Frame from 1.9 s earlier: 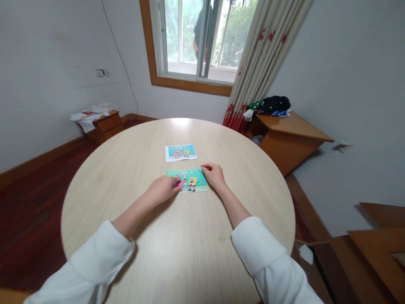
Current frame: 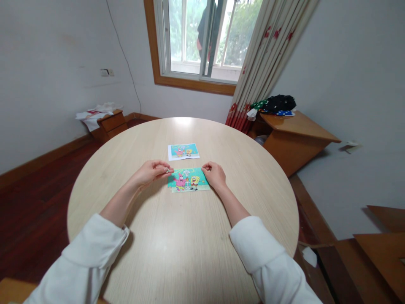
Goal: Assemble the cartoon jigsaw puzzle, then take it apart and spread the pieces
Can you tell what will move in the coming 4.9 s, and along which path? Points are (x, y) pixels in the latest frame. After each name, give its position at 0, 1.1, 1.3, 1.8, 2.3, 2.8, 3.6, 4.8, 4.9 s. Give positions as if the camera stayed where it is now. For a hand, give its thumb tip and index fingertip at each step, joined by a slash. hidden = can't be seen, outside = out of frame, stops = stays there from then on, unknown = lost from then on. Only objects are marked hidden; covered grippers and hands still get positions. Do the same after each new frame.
small corner puzzle piece: (168, 171) (166, 173) (169, 175) (167, 190) (168, 191) (168, 190) (169, 190) hidden hidden
left hand: (172, 169)/(169, 168) (170, 174)/(168, 171) (168, 178)/(170, 176) (171, 190)/(167, 188) (171, 191)/(167, 189) (170, 190)/(166, 188) (171, 186)/(162, 186) (183, 177)/(175, 166) (182, 177)/(172, 165)
right hand: (204, 169)/(203, 169) (204, 169)/(202, 170) (204, 169)/(202, 170) (203, 169)/(202, 170) (203, 169)/(201, 169) (203, 169)/(201, 169) (204, 167)/(202, 168) (193, 175)/(199, 164) (197, 173)/(203, 163)

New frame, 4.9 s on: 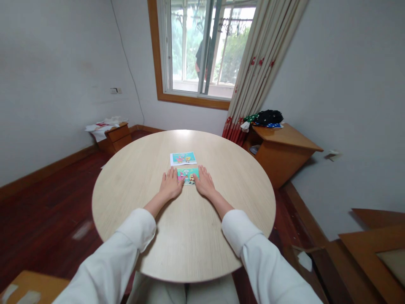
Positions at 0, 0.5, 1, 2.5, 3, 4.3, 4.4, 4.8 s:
left hand: (183, 178)/(175, 170) (180, 194)/(165, 183) (181, 200)/(168, 189) (180, 199)/(169, 189) (162, 182)/(159, 190) (179, 168)/(180, 167) stops
right hand: (195, 175)/(200, 167) (197, 191)/(210, 178) (196, 197)/(208, 186) (198, 197)/(208, 186) (209, 182)/(211, 190) (188, 169)/(188, 163) stops

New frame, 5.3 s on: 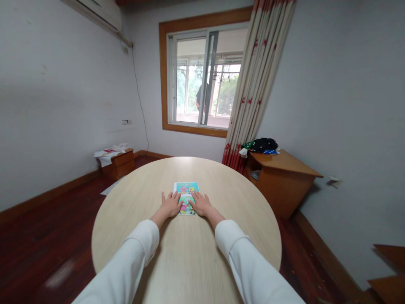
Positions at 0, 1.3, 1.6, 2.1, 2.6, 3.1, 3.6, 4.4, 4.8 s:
cartoon jigsaw puzzle: (187, 207) (188, 221) stops
left hand: (183, 201)/(182, 195) (173, 210)/(172, 206) (168, 207)/(168, 208) (160, 205)/(166, 208) (156, 207)/(164, 208) (162, 205)/(166, 207) (160, 207)/(163, 206) (163, 209)/(168, 208) (165, 210)/(171, 209)

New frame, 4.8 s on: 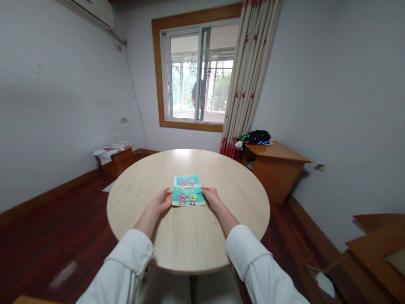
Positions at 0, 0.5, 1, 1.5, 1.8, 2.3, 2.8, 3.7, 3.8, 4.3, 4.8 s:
left hand: (170, 189)/(175, 189) (172, 188)/(179, 189) (171, 186)/(182, 188) (170, 186)/(182, 188) (171, 186)/(180, 187) (172, 187)/(179, 188) (176, 188)/(185, 189) (181, 197)/(185, 189) (181, 196)/(184, 188) (182, 191)/(185, 186) (182, 182)/(187, 182)
right hand: (201, 192)/(197, 188) (199, 192)/(198, 189) (200, 192)/(199, 188) (199, 192)/(199, 187) (200, 192)/(199, 187) (200, 193)/(197, 189) (199, 192)/(197, 188) (200, 191)/(197, 187) (200, 191)/(197, 188) (199, 188)/(199, 187) (196, 185)/(197, 185)

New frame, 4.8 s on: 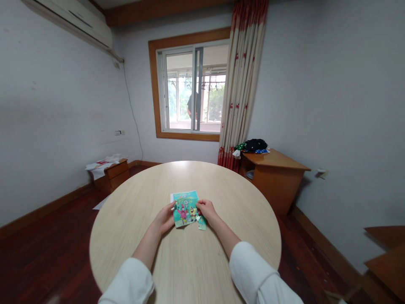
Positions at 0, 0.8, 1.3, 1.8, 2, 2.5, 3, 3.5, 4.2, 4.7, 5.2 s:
cartoon jigsaw puzzle: (187, 212) (188, 214) (190, 215) (190, 217) (189, 216) (191, 219) stops
left hand: (179, 202)/(184, 202) (188, 205)/(186, 201) (189, 202)/(184, 205) (190, 201)/(188, 199) (192, 200)/(192, 200) (191, 200)/(192, 203) (192, 202)/(192, 205) (190, 199)/(188, 208) (192, 199)/(187, 212) (191, 199)/(185, 212) (191, 198)/(188, 210)
right hand: (195, 205)/(196, 204) (191, 202)/(191, 198) (192, 199)/(193, 201) (189, 203)/(190, 199) (189, 200)/(191, 200) (191, 198)/(191, 205) (193, 196)/(194, 207) (187, 202)/(190, 206) (189, 199)/(192, 205) stops

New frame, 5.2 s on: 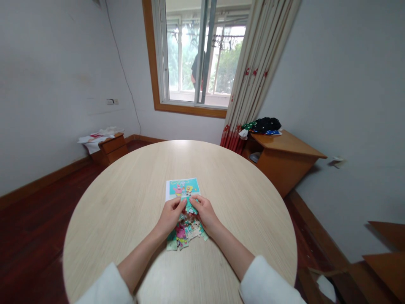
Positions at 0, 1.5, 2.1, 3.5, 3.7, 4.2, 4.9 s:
left hand: (189, 198)/(184, 211) (189, 201)/(186, 204) (185, 198)/(181, 209) (187, 201)/(186, 201) (186, 201)/(186, 201) (186, 200)/(185, 201) (190, 201)/(187, 206)
right hand: (188, 198)/(188, 200) (189, 197)/(188, 198) (189, 197)/(189, 197) (194, 194)/(195, 201) (194, 194)/(195, 201) (194, 196)/(199, 205) (191, 196)/(190, 201)

